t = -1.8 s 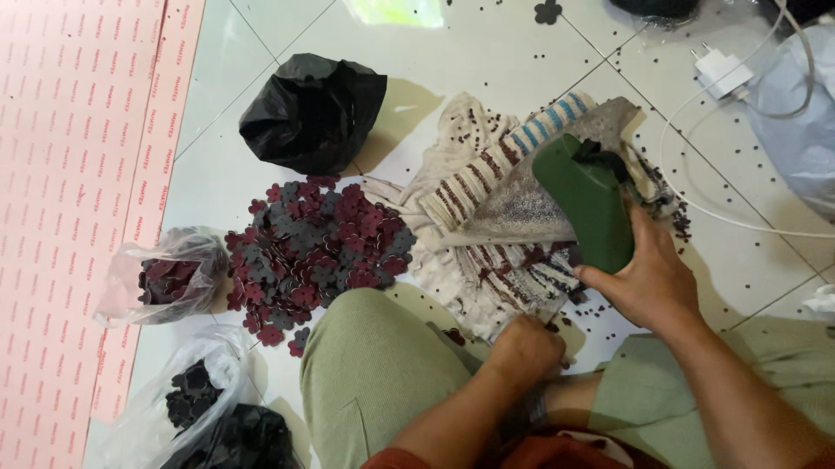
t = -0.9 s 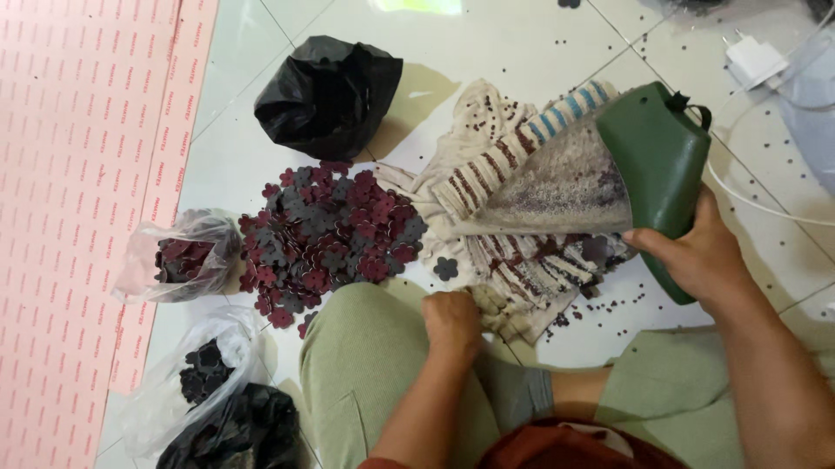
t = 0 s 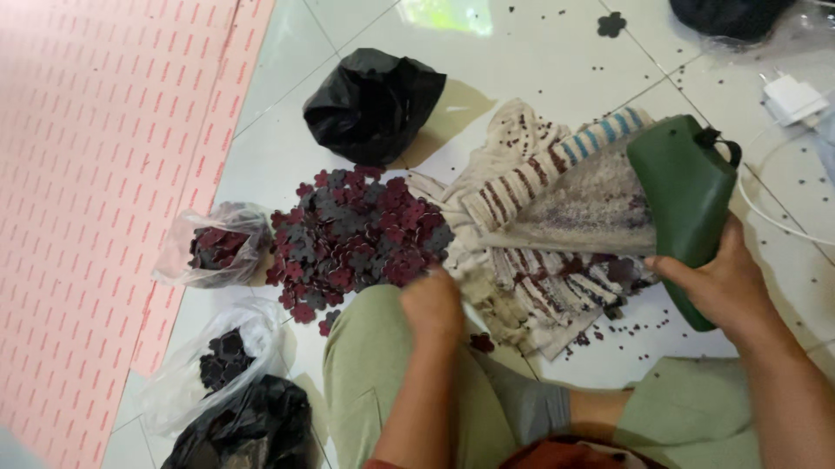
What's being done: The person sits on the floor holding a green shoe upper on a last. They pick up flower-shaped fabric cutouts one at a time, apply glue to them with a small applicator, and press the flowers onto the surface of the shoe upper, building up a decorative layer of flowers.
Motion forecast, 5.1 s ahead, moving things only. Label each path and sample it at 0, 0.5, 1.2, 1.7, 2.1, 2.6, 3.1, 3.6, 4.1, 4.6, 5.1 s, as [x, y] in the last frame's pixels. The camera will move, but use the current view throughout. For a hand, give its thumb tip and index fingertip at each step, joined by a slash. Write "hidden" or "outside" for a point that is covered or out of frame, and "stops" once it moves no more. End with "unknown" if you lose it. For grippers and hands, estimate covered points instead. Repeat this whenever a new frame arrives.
green shoe last: [684, 202] [668, 196] [667, 206] [633, 176] stops
small metal rod tool: hidden hidden [437, 206] hidden hidden hidden hidden [526, 247] [498, 235] [495, 240] [482, 234]
handful of maroon flower cutouts: hidden hidden hidden hidden hidden hidden hidden [411, 104] [534, 159] [528, 162] [528, 162]
left hand: [441, 284]/[441, 288] [485, 328]/[487, 328] [433, 213]/[436, 204] [497, 239]/[495, 232] [549, 244]/[540, 235] [568, 253]/[556, 249] [559, 263]/[548, 270] [517, 264]/[512, 230] [506, 233]/[500, 230] [507, 237]/[499, 231] [494, 234]/[486, 239]
right hand: [654, 264]/[717, 211] [646, 269]/[721, 201] [653, 261]/[770, 199] [447, 145]/[426, 131] [421, 163]/[408, 131] [432, 171]/[431, 150] [465, 166]/[469, 156] [467, 155]/[460, 137] [566, 198]/[547, 152] [579, 349]/[558, 294] [548, 361]/[543, 338]

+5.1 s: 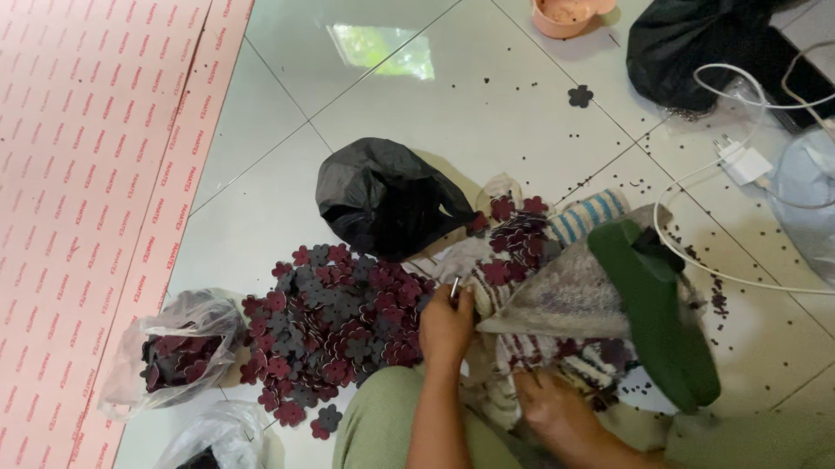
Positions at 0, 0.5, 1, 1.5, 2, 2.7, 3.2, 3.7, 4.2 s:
green shoe last: [652, 310] [652, 310] [638, 273] [639, 274] [640, 276] [638, 276] [644, 277] outside [635, 328]
small metal rod tool: [455, 288] [447, 279] [436, 272] [498, 282] [485, 276] [494, 280] [517, 294] hidden hidden
maroon flower cutout: [496, 272] [496, 272] [486, 279] [553, 310] stops
left hand: [468, 289]/[459, 293] [468, 279]/[448, 269] [456, 272]/[447, 269] [511, 292]/[491, 285] [505, 283]/[504, 274] [513, 287]/[514, 280] [530, 308]/[537, 298] [542, 301]/[544, 286] [544, 298]/[546, 284]
right hand: [533, 410]/[524, 385] [582, 367]/[610, 318] [606, 344]/[665, 260] [597, 344]/[644, 256] [597, 342]/[647, 254] [599, 347]/[647, 259] [603, 349]/[649, 255] [616, 412]/[638, 337] [616, 388]/[651, 282]

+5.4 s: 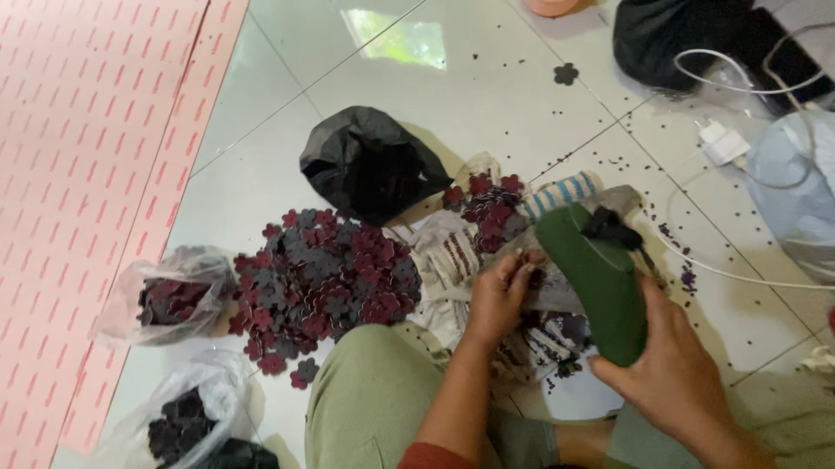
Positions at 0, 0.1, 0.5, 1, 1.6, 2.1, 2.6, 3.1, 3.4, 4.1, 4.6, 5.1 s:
green shoe last: [595, 280] [602, 298] [593, 312] [601, 267] [597, 267] [593, 266] [590, 267] [592, 269] [592, 270] [608, 265] [564, 283] [669, 276]
small metal rod tool: hidden hidden [465, 250] [503, 261] [467, 228] [494, 252] [481, 236] [487, 245] [490, 247] [518, 260] hidden hidden
maroon flower cutout: hidden hidden hidden hidden [490, 241] [528, 264] [525, 271] stops
left hand: [529, 269]/[526, 265] [528, 268]/[531, 257] [480, 244]/[484, 232] [512, 269]/[501, 252] [481, 230]/[463, 223] [511, 261]/[496, 262] [493, 242]/[499, 228] [502, 251]/[506, 244] [506, 254]/[510, 248] [525, 272]/[532, 262] [527, 277]/[530, 270] [537, 270]/[537, 258]
right hand: [596, 361]/[656, 279] [601, 376]/[649, 289] [598, 385]/[630, 297] [597, 339]/[645, 259] [593, 339]/[643, 261] [588, 336]/[639, 260] [585, 336]/[635, 259] [587, 340]/[637, 260] [586, 340]/[636, 260] [605, 344]/[661, 260] [579, 360]/[605, 265] [579, 355]/[618, 284]

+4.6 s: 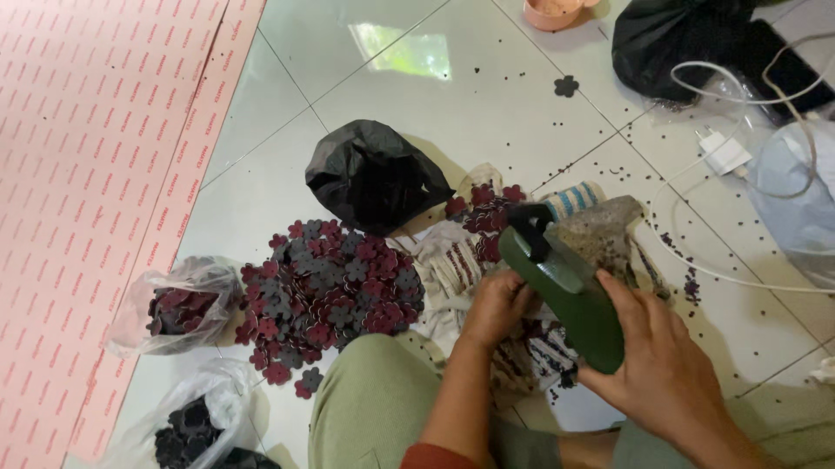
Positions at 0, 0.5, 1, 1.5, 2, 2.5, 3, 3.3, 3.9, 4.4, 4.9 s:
green shoe last: [569, 293] [674, 286] [704, 257] [605, 300] [605, 311] [603, 287] [601, 285] [599, 286] [594, 280] stops
small metal rod tool: hidden hidden hidden hidden hidden [473, 251] [495, 223] [494, 212] [532, 269] [503, 260] [514, 265]
left hand: [532, 287]/[535, 280] [541, 280]/[542, 268] [544, 282]/[547, 269] [530, 267]/[538, 260] [485, 249]/[494, 242] [480, 259]/[467, 245] [502, 232]/[491, 215] [500, 223]/[489, 221] [551, 290]/[532, 275] [522, 268]/[528, 256] [528, 274]/[534, 263]
right hand: [585, 371]/[610, 275] [584, 365]/[622, 294] [604, 377]/[630, 311] [607, 379]/[653, 290] [607, 385]/[651, 300] [602, 359]/[648, 275] [602, 358]/[646, 277] [602, 359]/[645, 276] [593, 351]/[638, 270] [587, 352]/[630, 268] [589, 353]/[630, 269]

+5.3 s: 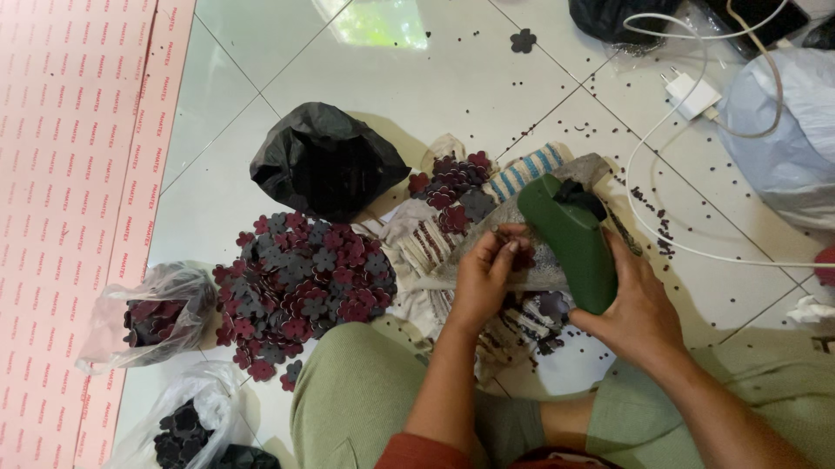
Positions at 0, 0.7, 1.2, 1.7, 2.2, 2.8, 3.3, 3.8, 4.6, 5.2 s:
green shoe last: [571, 242] [688, 261] [653, 234] [584, 264] [563, 255] [578, 292] [599, 238] [594, 235] stops
small metal rod tool: [501, 237] hidden hidden hidden hidden hidden [512, 246] [488, 240] [511, 245] [426, 219]
left hand: [513, 245]/[523, 231] [529, 265]/[536, 242] [539, 259]/[543, 244] [535, 262]/[539, 250] [530, 260]/[535, 250] [511, 239]/[520, 231] [517, 249]/[511, 236] [499, 249]/[488, 237] [522, 261]/[511, 244] [439, 226]/[419, 213]
right hand: [576, 318]/[611, 229] [584, 346]/[610, 290] [621, 360]/[656, 270] [608, 357]/[646, 252] [570, 337]/[618, 249] [605, 369]/[624, 280] [595, 314]/[646, 233] [587, 311]/[635, 231] [584, 308]/[640, 229] [585, 306]/[645, 230]

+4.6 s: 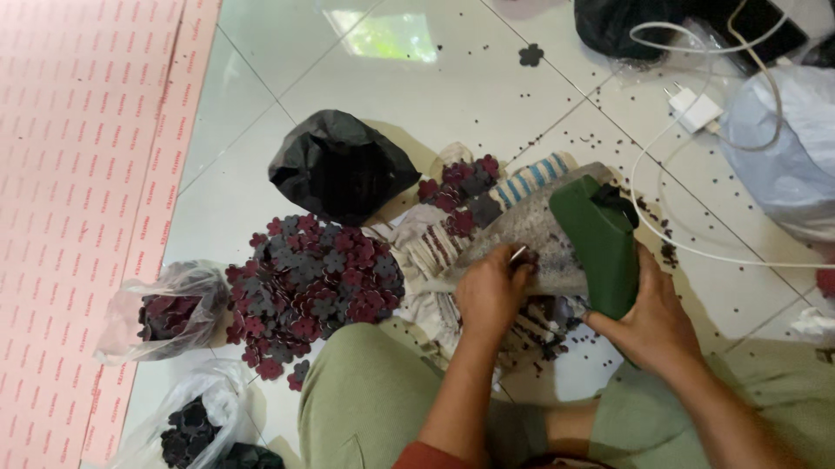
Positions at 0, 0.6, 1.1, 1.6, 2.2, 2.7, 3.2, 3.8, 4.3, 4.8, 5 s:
green shoe last: [598, 244] [602, 243] [609, 244] [609, 246] [602, 244] [601, 245] [602, 247] [602, 247] [601, 241] [548, 272] [552, 273]
small metal rod tool: [518, 254] [435, 227] [469, 218] [455, 215] [492, 249] [464, 239] [474, 243] [482, 246] hidden hidden hidden
maroon flower cutout: hidden hidden hidden [465, 223] [500, 263] [504, 265] [504, 265] [504, 265] hidden hidden hidden
left hand: [529, 270]/[517, 253] [447, 233]/[428, 220] [475, 225]/[466, 219] [466, 228]/[453, 213] [514, 272]/[494, 263] [481, 242]/[483, 231] [493, 250]/[494, 245] [494, 254]/[498, 250] [507, 264]/[509, 254] [515, 269]/[517, 258] [518, 268]/[521, 256]
right hand: [590, 318]/[646, 241] [591, 316]/[651, 242] [597, 319]/[653, 243] [598, 319]/[653, 242] [591, 317]/[652, 242] [591, 320]/[650, 245] [591, 322]/[650, 245] [590, 323]/[650, 246] [594, 320]/[647, 239] [566, 350]/[595, 260] [569, 352]/[598, 257]

